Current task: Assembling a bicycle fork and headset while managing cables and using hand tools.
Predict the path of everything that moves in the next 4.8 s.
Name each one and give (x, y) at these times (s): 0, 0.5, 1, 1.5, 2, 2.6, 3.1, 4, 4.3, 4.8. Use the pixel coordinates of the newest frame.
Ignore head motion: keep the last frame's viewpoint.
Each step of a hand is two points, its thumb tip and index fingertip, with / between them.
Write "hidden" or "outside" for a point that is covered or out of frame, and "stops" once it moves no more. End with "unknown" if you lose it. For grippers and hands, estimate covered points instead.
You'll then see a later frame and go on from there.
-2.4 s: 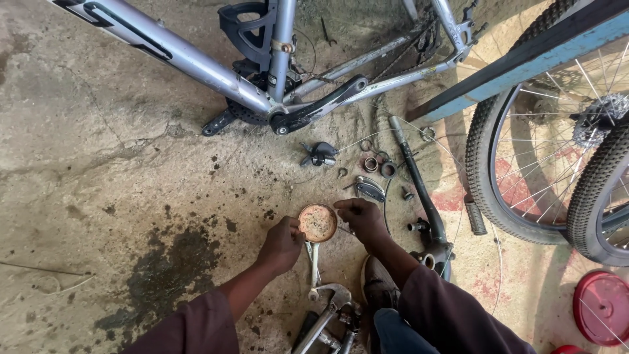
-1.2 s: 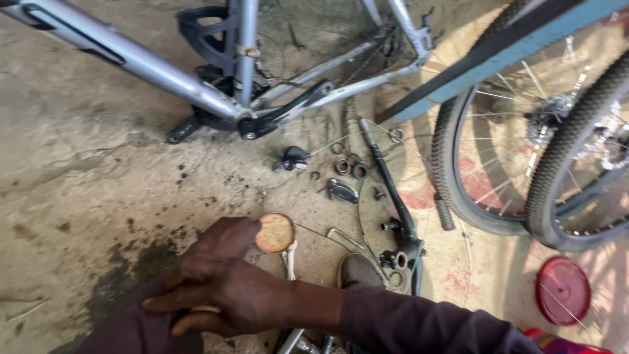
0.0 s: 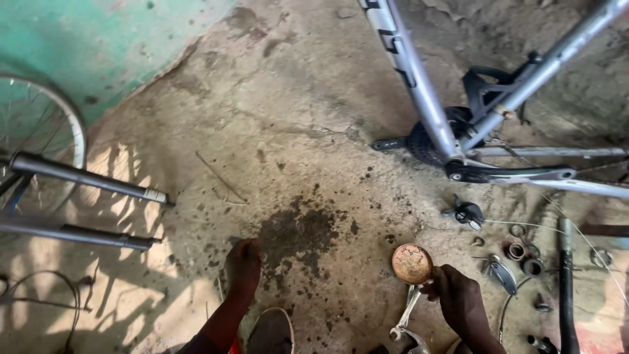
dark grey suspension fork lower legs: (69, 202) (69, 202) (69, 202) (69, 202) (69, 202) (69, 202) (69, 202) (60, 182) (133, 137) outside
silver double open-ended wrench: (406, 313) (406, 313) (406, 313) (418, 318) (423, 315) (448, 303) stops
left hand: (259, 245)/(264, 244) (292, 212)/(301, 210) (357, 219)/(365, 216) (382, 334)/(387, 332) (398, 301)/(400, 282) (354, 275)/(359, 277) (215, 254)/(221, 250) (58, 184)/(57, 195) (112, 193)/(83, 189) unknown
right hand: (438, 272)/(430, 281) (494, 243)/(477, 253) (483, 245)/(480, 245) (419, 312)/(435, 330) (422, 309)/(424, 329) (465, 286)/(469, 299) (456, 304)/(444, 300) outside outside/(397, 285) (480, 352)/(524, 322)

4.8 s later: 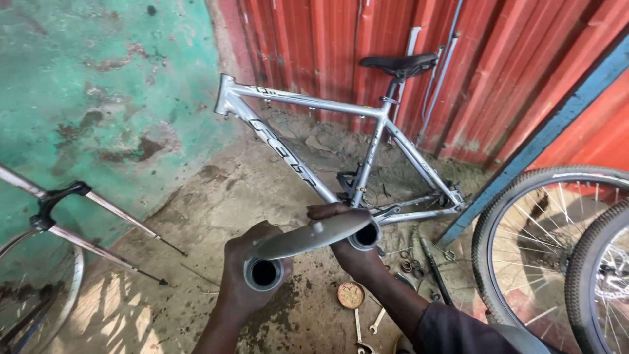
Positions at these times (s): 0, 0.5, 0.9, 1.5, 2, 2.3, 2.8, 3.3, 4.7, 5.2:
dark grey suspension fork lower legs: (310, 241) (291, 240) (312, 250) (306, 251) (297, 243) (296, 231) (327, 235) (326, 234) (333, 156) (349, 161)
left hand: (297, 259)/(291, 250) (280, 266)/(270, 235) (301, 261)/(289, 253) (302, 259)/(289, 252) (292, 257)/(283, 246) (292, 245)/(286, 230) (312, 244)/(307, 242) (312, 245)/(303, 241) (308, 200)/(291, 201) (324, 214)/(319, 209)
right hand: (313, 233)/(313, 217) (319, 238)/(318, 222) (312, 229)/(316, 216) (312, 229)/(319, 216) (314, 239)/(321, 218) (317, 236)/(322, 215) (321, 224)/(322, 209) (320, 219)/(324, 204) (398, 168)/(391, 179) (410, 163)/(408, 174)

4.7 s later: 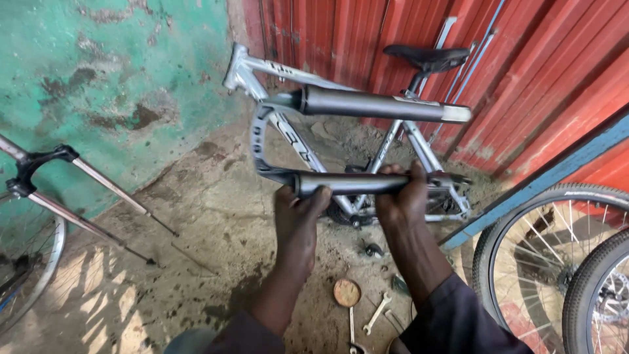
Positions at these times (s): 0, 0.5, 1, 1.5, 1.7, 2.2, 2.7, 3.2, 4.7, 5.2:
dark grey suspension fork lower legs: (359, 145) (374, 152) (373, 158) (395, 158) (418, 155) (381, 180) (318, 267) (311, 281) (281, 244) (313, 264)
left hand: (325, 190)/(305, 188) (340, 205)/(333, 199) (334, 209)/(339, 203) (337, 231)/(337, 208) (325, 225)/(326, 203) (322, 209)/(288, 164) (308, 260)/(305, 259) (306, 273)/(293, 262) (213, 170)/(223, 190) (304, 235)/(296, 240)
right hand: (419, 164)/(411, 174) (434, 160)/(431, 171) (435, 156)/(432, 170) (451, 165)/(449, 176) (467, 166)/(463, 177) (405, 167)/(412, 179) (327, 263)/(336, 254) (330, 297)/(334, 260) (338, 209)/(315, 223) (349, 219)/(340, 224)

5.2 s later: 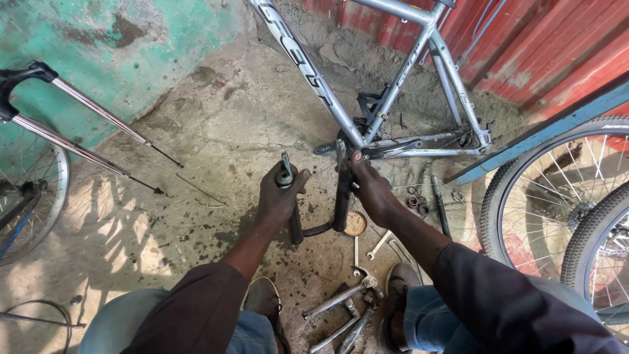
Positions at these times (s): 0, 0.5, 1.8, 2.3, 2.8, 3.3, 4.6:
dark grey suspension fork lower legs: (317, 202) (314, 221) (313, 195) (315, 230) (313, 233) (314, 225) (306, 190)
left hand: (307, 171)/(298, 177) (307, 201)/(299, 202) (304, 191)/(295, 187) (297, 217)/(283, 208) (303, 227)/(289, 225) (302, 222)/(290, 217) (292, 208)/(286, 198)
right hand: (357, 152)/(346, 160) (324, 207)/(337, 210) (326, 189)/(327, 183) (330, 207)/(336, 201) (329, 221)/(341, 208) (330, 230)/(342, 209) (337, 203)/(337, 156)

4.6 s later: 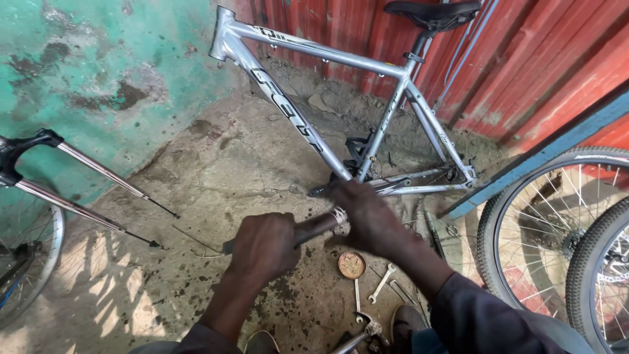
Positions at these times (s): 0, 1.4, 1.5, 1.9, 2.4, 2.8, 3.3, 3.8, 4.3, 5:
dark grey suspension fork lower legs: (300, 232) (311, 241) (309, 236) (297, 189) (409, 192) (443, 204) (446, 206) (398, 215) (268, 221) (32, 335)
left hand: (287, 252)/(281, 241) (288, 187)/(297, 210) (299, 195)/(302, 213) (317, 161)/(310, 172) (392, 195)/(384, 192) (367, 256)/(355, 237) (351, 261)/(341, 245) (334, 226)/(328, 189) (264, 214)/(261, 202) (4, 321)/outside
right hand: (330, 245)/(328, 199) (326, 248)/(330, 222) (332, 244)/(340, 213) (323, 229)/(334, 194) (420, 171)/(422, 167) (467, 187)/(469, 186) (478, 181)/(475, 184) (408, 194)/(412, 204) (279, 214)/(276, 185) (41, 333)/(43, 297)

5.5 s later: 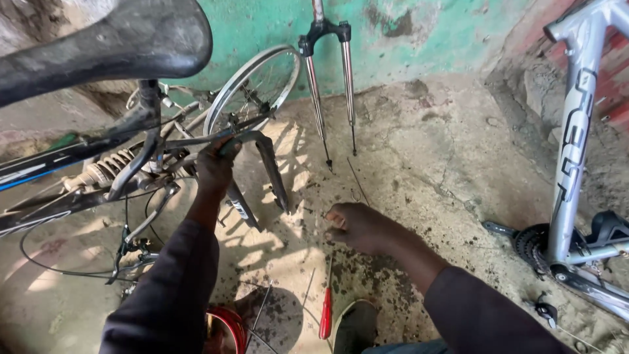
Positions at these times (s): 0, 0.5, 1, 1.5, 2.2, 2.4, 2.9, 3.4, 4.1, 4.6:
dark grey suspension fork lower legs: (251, 177) (248, 180) (238, 181) (238, 181) (238, 181) (238, 181) hidden hidden hidden hidden
left hand: (240, 144)/(236, 136) (227, 152)/(206, 141) (403, 241)/(408, 242) outside outside/(596, 325) outside outside/(617, 266) outside (622, 296)/(589, 270) (628, 259)/(590, 240)
right hand: (332, 234)/(332, 218) (348, 238)/(349, 223) (475, 232)/(462, 232) outside outside outside outside outside outside (592, 251)/(591, 258)

